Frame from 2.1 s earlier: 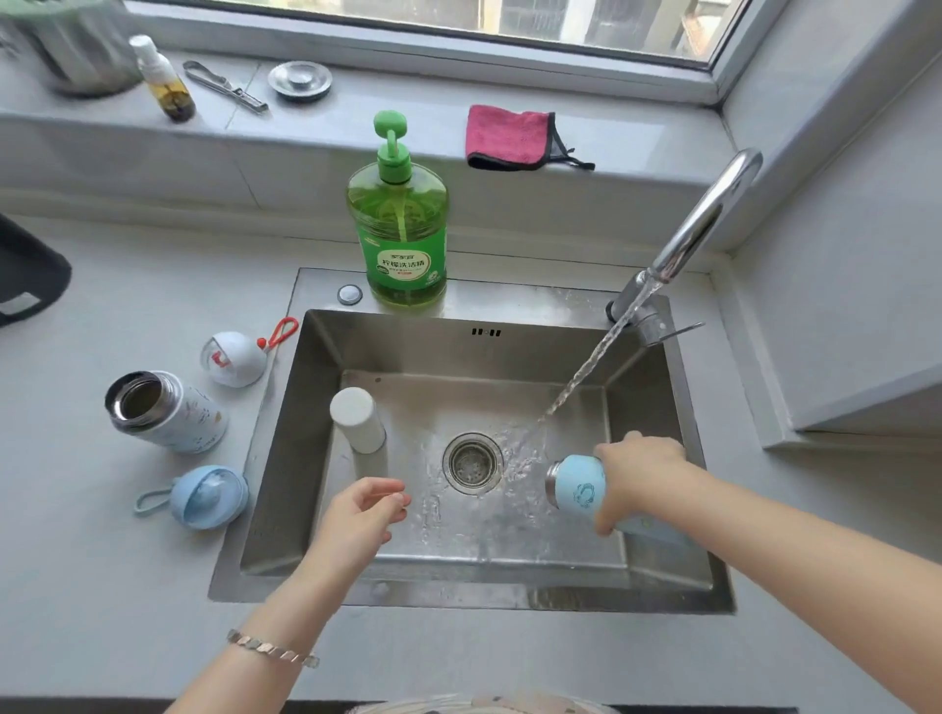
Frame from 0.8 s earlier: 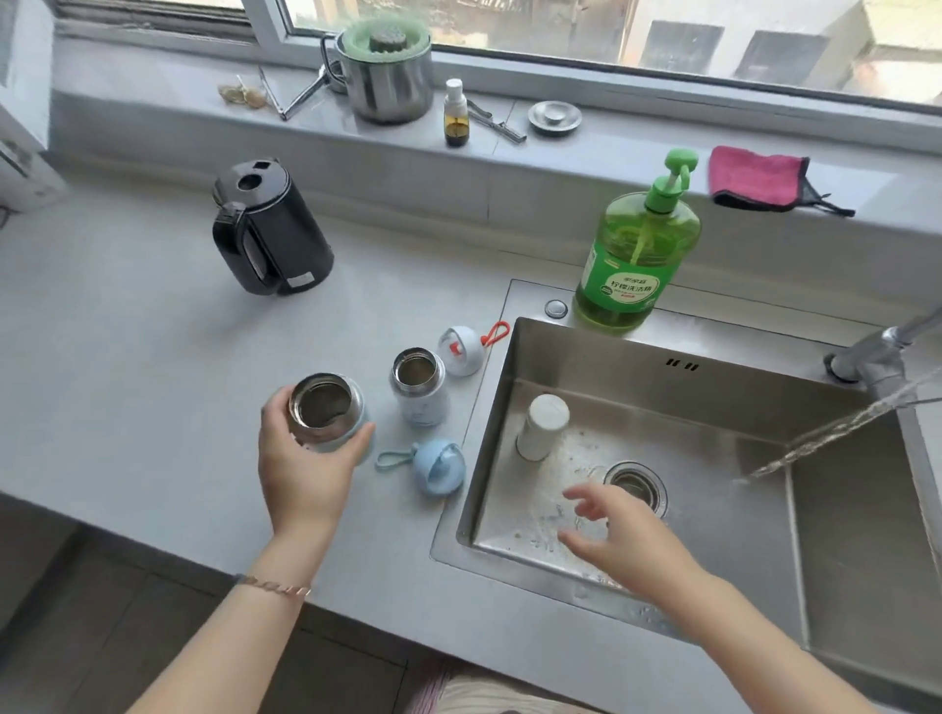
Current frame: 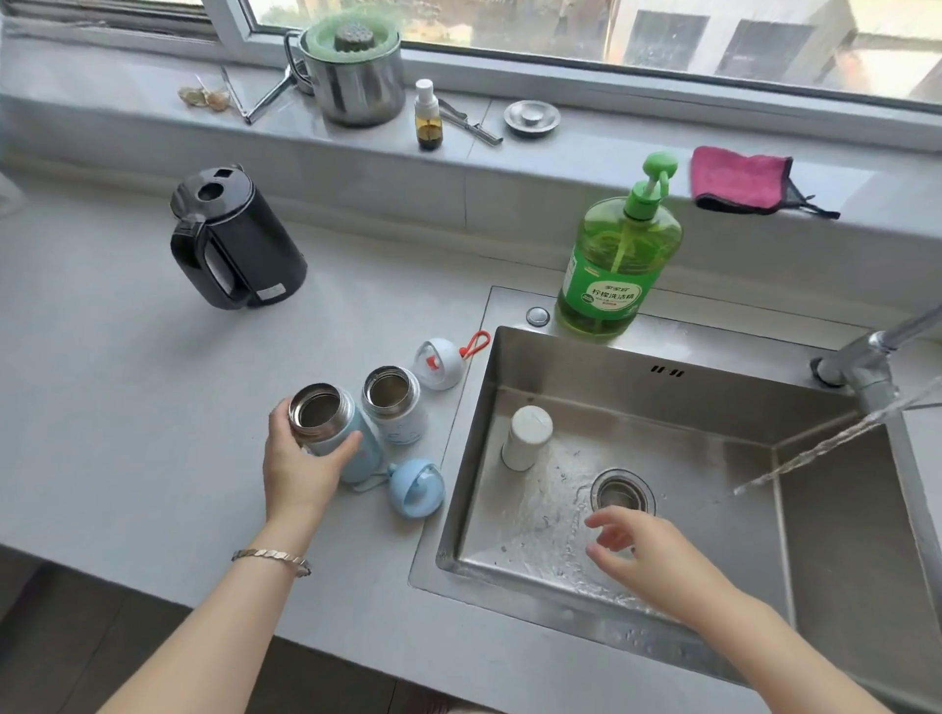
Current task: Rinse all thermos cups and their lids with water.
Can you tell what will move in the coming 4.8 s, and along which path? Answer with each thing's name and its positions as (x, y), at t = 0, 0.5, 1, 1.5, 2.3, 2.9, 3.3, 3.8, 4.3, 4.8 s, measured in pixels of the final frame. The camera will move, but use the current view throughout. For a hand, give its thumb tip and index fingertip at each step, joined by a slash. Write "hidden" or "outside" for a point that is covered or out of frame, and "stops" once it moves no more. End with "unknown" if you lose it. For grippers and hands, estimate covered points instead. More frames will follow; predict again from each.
light blue thermos cup: (337, 434) (328, 414) (329, 425) stops
round white thermos lid: (531, 425) (531, 425) (535, 425) (564, 414) (786, 462) (795, 472) (786, 466) (813, 456) (807, 436) (798, 446)
left hand: (357, 433)/(302, 394) (355, 421)/(274, 381) (555, 440)/(526, 381) (587, 435)/(568, 387) (827, 496)/(801, 423) (805, 440)/(822, 458) (807, 430)/(809, 440) (817, 428)/(818, 451) (814, 414)/(812, 408) (799, 450)/(804, 420)
right hand: (580, 543)/(575, 520) (584, 536)/(579, 515) (648, 532)/(640, 514) (717, 566)/(706, 547) (837, 468)/(830, 441) (839, 466)/(820, 468) (822, 473)/(802, 460) (861, 446)/(845, 454) (836, 462)/(860, 433) (805, 463)/(834, 409)

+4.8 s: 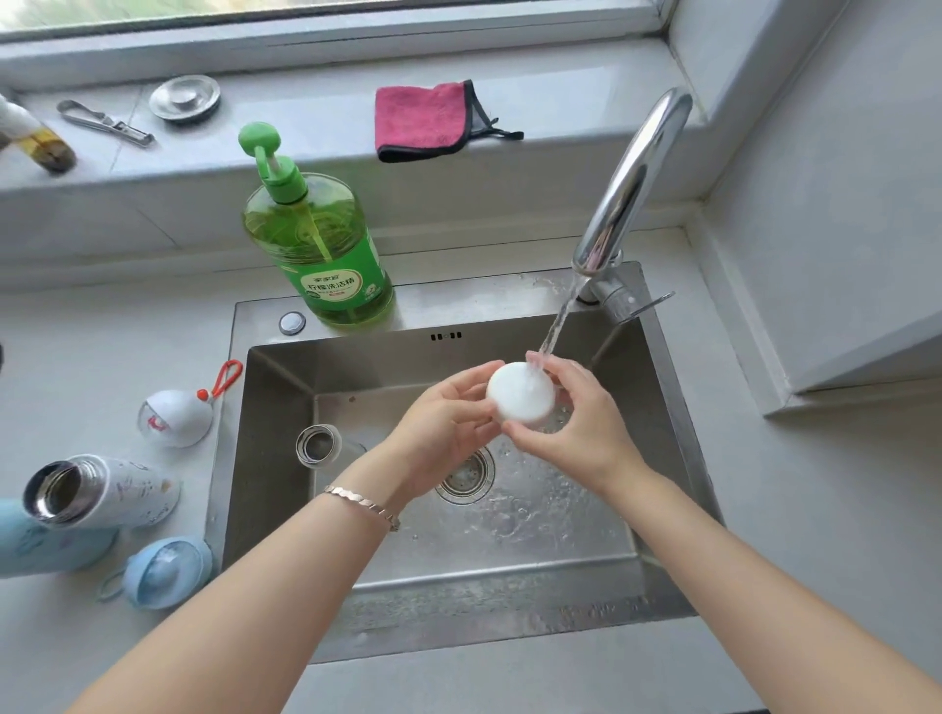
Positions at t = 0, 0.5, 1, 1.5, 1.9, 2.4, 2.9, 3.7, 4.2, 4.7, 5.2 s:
round white thermos lid: (521, 393) (531, 406) (537, 461) (318, 609) (104, 651) (55, 675) (103, 645) stops
plain white thermos cup: (328, 450) (328, 450) (328, 450) (328, 450) (328, 450) (328, 450) (326, 449) (468, 470) (593, 418) (456, 404) (500, 401)
left hand: (499, 408)/(510, 369) (416, 436)/(428, 419) (366, 529)/(383, 512) (328, 623)/(312, 554) (125, 658)/(75, 625) (145, 631)/(106, 592) (325, 457)/(329, 442) (398, 460)/(400, 449) (503, 408)/(512, 395) (370, 419)/(366, 410) (423, 405)/(422, 407)
right hand: (500, 422)/(515, 356) (539, 381)/(515, 401) (511, 503)/(553, 405) (287, 673)/(295, 537) (267, 660)/(263, 593) (341, 594)/(341, 573) (437, 549)/(427, 535) (526, 466)/(529, 442) (650, 407)/(646, 395) (513, 373)/(512, 354) (537, 402)/(548, 345)

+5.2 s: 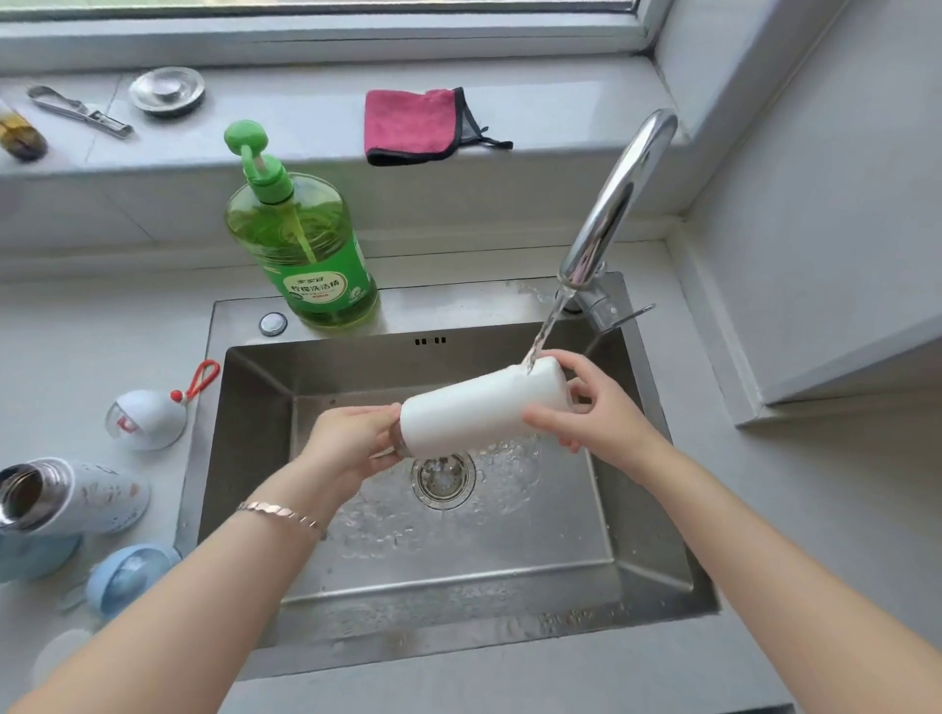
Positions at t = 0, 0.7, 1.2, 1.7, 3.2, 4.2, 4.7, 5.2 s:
plain white thermos cup: (483, 408) (487, 403) (565, 409) (468, 392) (518, 431) (610, 523) (527, 443) (531, 426)
left hand: (405, 411)/(405, 413) (410, 424)/(413, 415) (485, 379)/(490, 369) (371, 360)/(392, 402) (340, 486)/(350, 478) (349, 517)/(361, 509) (501, 419)/(475, 373) (539, 402)/(519, 360)
right hand: (520, 411)/(532, 354) (500, 376)/(520, 335) (626, 379)/(615, 399) (515, 370)/(511, 367) (490, 445)/(522, 387) (576, 537)/(583, 488) (491, 455)/(528, 401) (579, 425)/(554, 431)

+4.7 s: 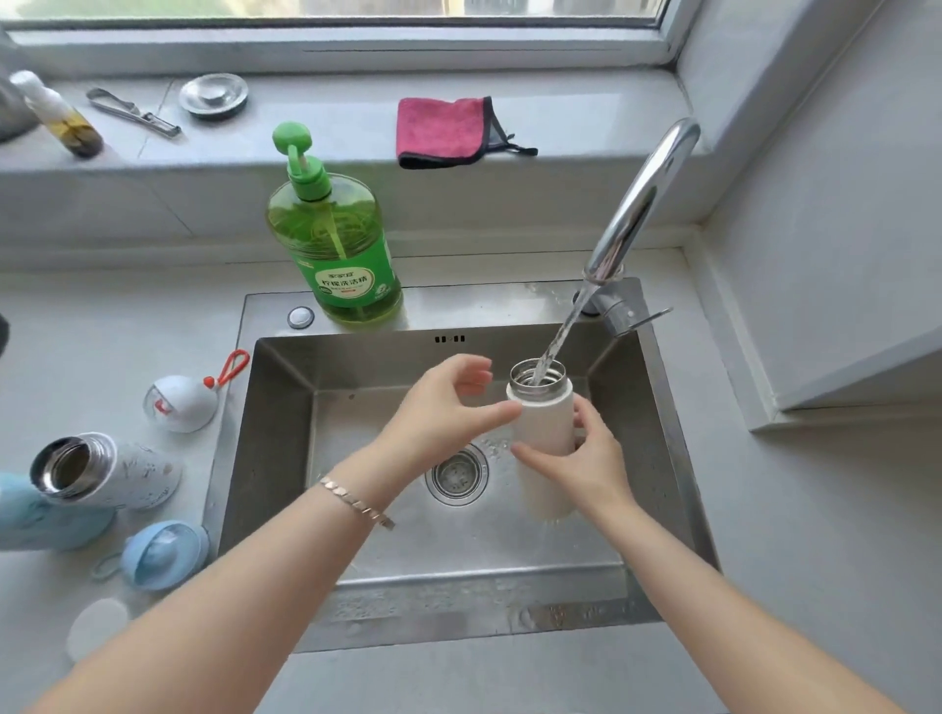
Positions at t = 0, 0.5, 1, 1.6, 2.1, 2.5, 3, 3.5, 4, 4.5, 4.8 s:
plain white thermos cup: (545, 436) (548, 419) (559, 424) (573, 456) (508, 468) (597, 473) (541, 465) (536, 443) (555, 425) (626, 503) (664, 498)
left hand: (521, 409)/(496, 366) (558, 395)/(539, 354) (563, 399)/(539, 354) (452, 408)/(484, 421) (395, 419)/(442, 434) (392, 479)/(403, 481) (514, 437)/(482, 417) (447, 429)/(435, 414) (368, 488)/(375, 480) (389, 488)/(397, 478) (427, 479)/(434, 473)
right hand: (509, 446)/(546, 395) (594, 421)/(570, 427) (592, 433)/(575, 437) (637, 412)/(642, 391) (556, 435)/(561, 408) (617, 442)/(619, 397) (550, 502)/(576, 457) (502, 467)/(538, 414) (516, 448)/(549, 410) (603, 526)/(613, 482) (635, 517)/(649, 477)

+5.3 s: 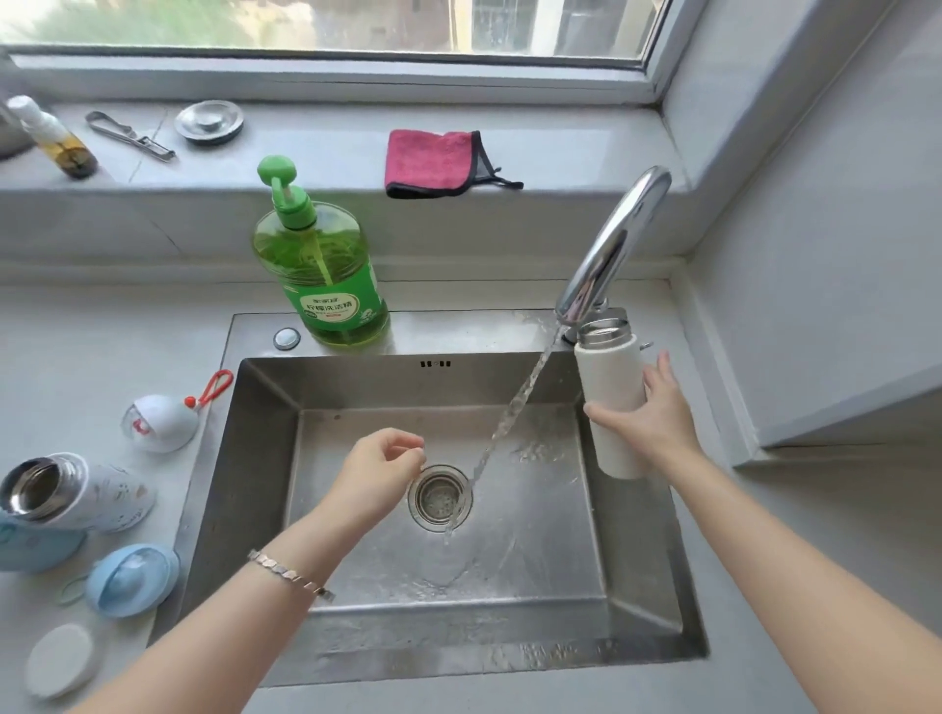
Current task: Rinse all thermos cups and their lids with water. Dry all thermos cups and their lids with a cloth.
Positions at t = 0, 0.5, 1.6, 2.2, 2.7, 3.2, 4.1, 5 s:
plain white thermos cup: (615, 395) (600, 379) (380, 601) (332, 422) (321, 330) (222, 465) outside (73, 616)
pink cloth with black trim: (434, 163) (434, 163) (434, 163) (434, 163) (437, 172) (313, 321) (100, 617) (220, 584)
chrome faucet lever: (645, 346) (635, 330) (617, 343) stops
left hand: (418, 454)/(427, 447) (400, 449)/(409, 441) (256, 559)/(259, 552) (261, 379)/(272, 408) (247, 301)/(271, 327) (131, 445)/(159, 461) outside outside
right hand: (585, 407)/(609, 376) (570, 385)/(590, 352) (359, 652)/(372, 574) (287, 429)/(315, 365) (439, 186)/(426, 169) (314, 305)/(288, 263) outside/(89, 538) (180, 612)/(137, 532)

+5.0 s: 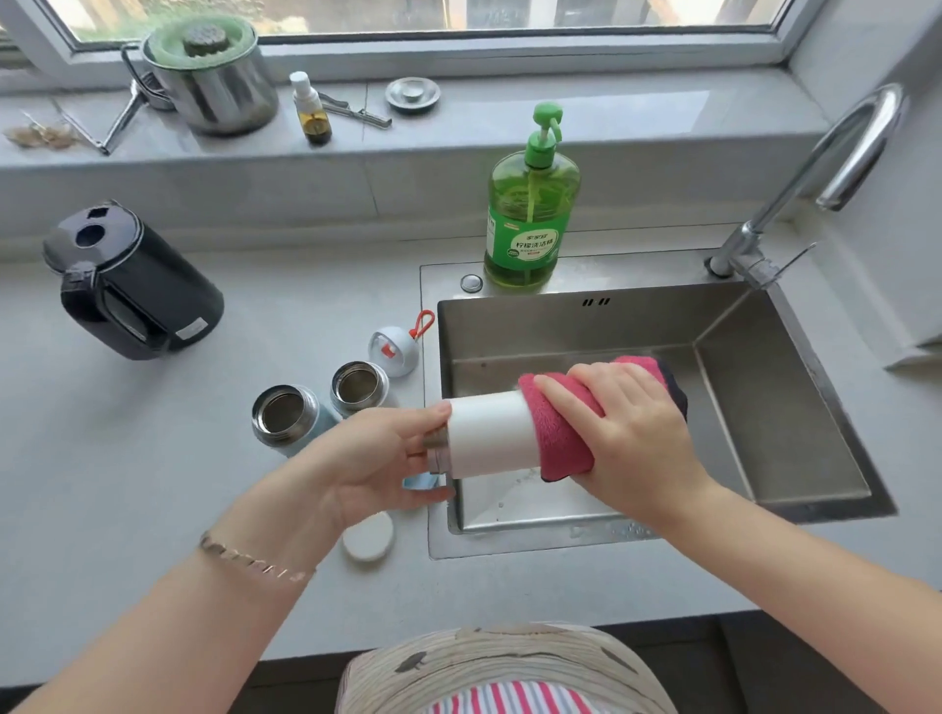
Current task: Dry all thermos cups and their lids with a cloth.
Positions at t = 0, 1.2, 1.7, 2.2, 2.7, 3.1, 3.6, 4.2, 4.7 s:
plain white thermos cup: (515, 430) (502, 412) (511, 400) (505, 416) (493, 406) (512, 415) (572, 359) (220, 527) (134, 418)
pink cloth with black trim: (592, 417) (547, 394) (551, 399) (517, 414) (562, 388) (596, 401) (586, 406) (527, 466) (443, 457)
left hand: (452, 407)/(466, 416) (446, 395)/(464, 412) (453, 378)/(468, 385) (501, 407)/(496, 432) (417, 388)/(433, 401) (437, 411)/(459, 416) (478, 377)/(503, 384) (179, 523)/(134, 582) (131, 413)/(117, 423)
right hand: (559, 441)/(550, 369) (503, 422)/(501, 356) (537, 452)/(500, 355) (496, 460)/(478, 360) (525, 426)/(526, 342) (564, 365)/(572, 359) (569, 352)/(591, 345) (511, 449)/(510, 452) (437, 442)/(427, 435)

